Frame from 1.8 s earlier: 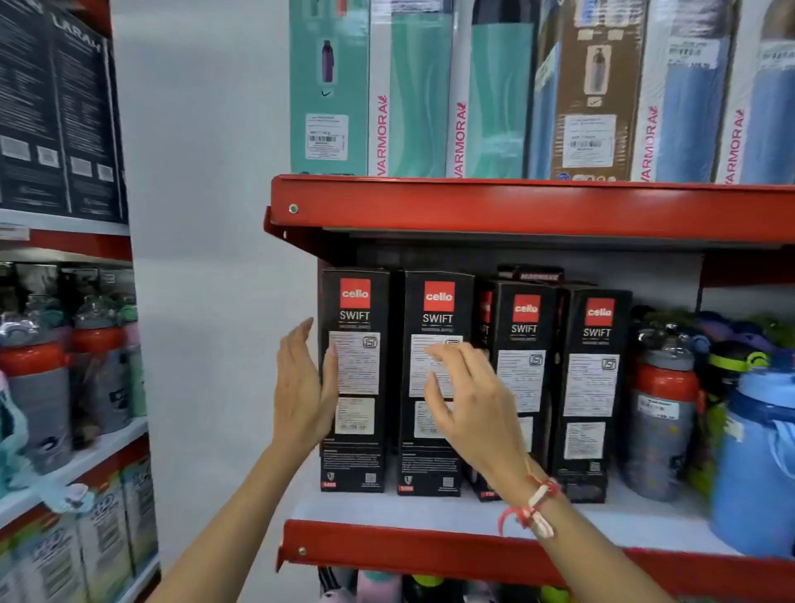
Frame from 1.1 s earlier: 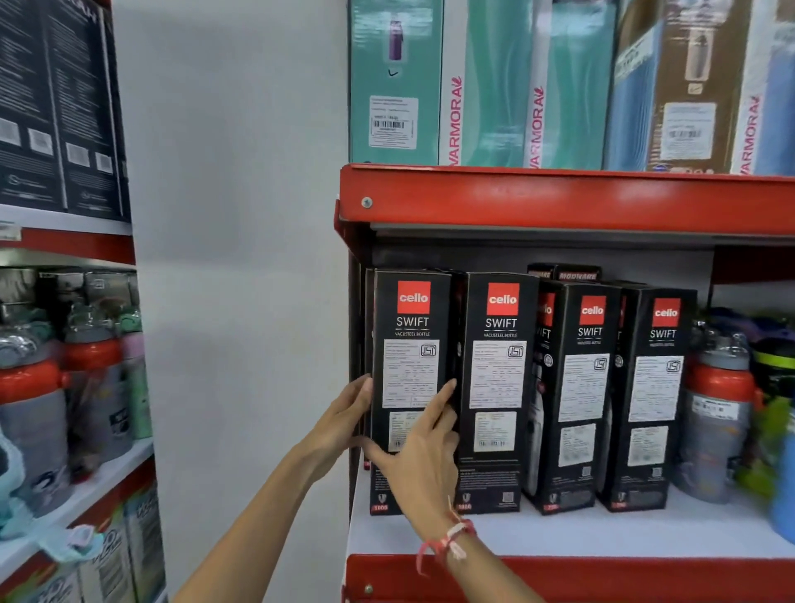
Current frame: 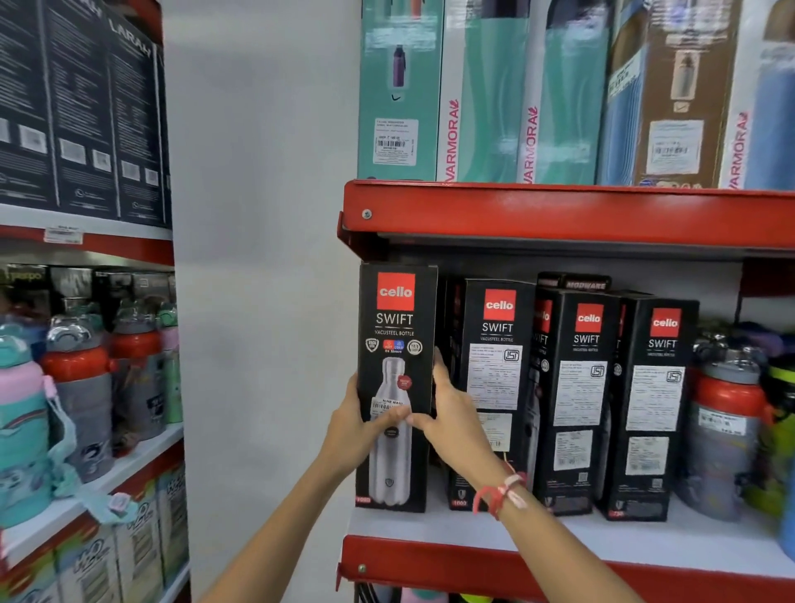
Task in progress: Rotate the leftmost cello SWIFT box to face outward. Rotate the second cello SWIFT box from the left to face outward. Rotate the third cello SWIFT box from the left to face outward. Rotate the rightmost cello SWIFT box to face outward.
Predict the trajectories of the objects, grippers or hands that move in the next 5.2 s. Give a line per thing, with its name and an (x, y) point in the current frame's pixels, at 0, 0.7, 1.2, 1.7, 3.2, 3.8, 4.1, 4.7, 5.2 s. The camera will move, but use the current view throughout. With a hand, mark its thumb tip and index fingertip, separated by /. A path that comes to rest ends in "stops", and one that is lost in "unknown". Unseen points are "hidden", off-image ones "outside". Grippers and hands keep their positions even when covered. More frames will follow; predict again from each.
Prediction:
black cello SWIFT bottle box: (492, 393) (493, 392) (518, 389) (498, 383) (500, 391) stops
black cello SWIFT bottle box: (573, 400) (573, 400) (573, 400) (573, 400) (611, 414) (579, 395) (583, 402) (567, 397) (577, 398)
black cello SWIFT bottle box: (650, 407) (650, 407) (650, 407) (650, 407) (650, 407) (650, 407) (650, 407) (650, 405) (691, 388)
left hand: (407, 408)/(378, 371) (419, 409)/(374, 366) (496, 439)/(460, 372) (510, 427)/(458, 355) (637, 457)/(597, 383) (571, 428)/(541, 370) (587, 431)/(536, 375) (553, 473)/(532, 399) (690, 428)/(632, 362)
right hand: (406, 415)/(434, 340) (451, 399)/(526, 362) (506, 425)/(580, 333) (499, 401)/(524, 326) (642, 429)/(668, 342) (593, 410)/(621, 342) (596, 414)/(630, 350) (625, 398)/(675, 361) (702, 403)/(741, 344)

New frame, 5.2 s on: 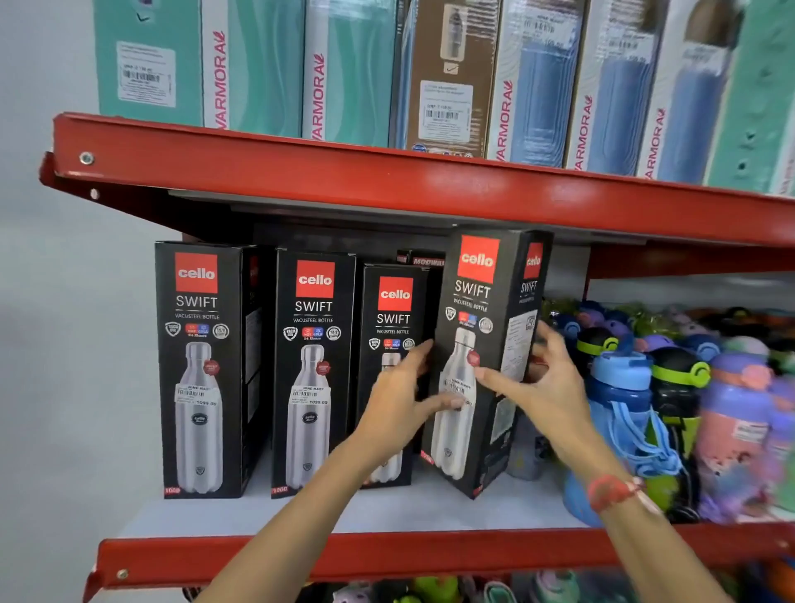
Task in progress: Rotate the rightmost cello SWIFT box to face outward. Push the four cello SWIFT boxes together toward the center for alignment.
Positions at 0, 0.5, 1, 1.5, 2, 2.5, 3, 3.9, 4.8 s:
black cello SWIFT bottle box: (204, 369) (204, 369) (204, 369) (204, 369) (175, 389) (170, 384) stops
black cello SWIFT bottle box: (312, 370) (312, 370) (312, 370) (312, 370) (312, 370) (306, 368) (300, 376) (290, 389) (290, 389)
black cello SWIFT bottle box: (389, 373) (389, 373) (389, 373) (389, 373) (389, 373) (389, 373) (389, 373) (389, 375) (394, 396)
black cello SWIFT bottle box: (484, 361) (480, 360) (463, 376) stops
left hand: (465, 399)/(433, 337) (476, 399)/(431, 331) (439, 412)/(418, 356) (183, 411)/(154, 382) (96, 466)/(109, 410) (146, 490)/(163, 437) (269, 453)/(257, 417) (394, 440)/(358, 411) (396, 498)/(395, 455)
right hand: (474, 375)/(524, 319) (484, 372)/(485, 327) (464, 387)/(475, 342) (239, 451)/(252, 407) (169, 472)/(223, 415) (286, 448)/(308, 416) (305, 470)/(334, 415) (399, 445)/(416, 417) (461, 479)/(457, 432)

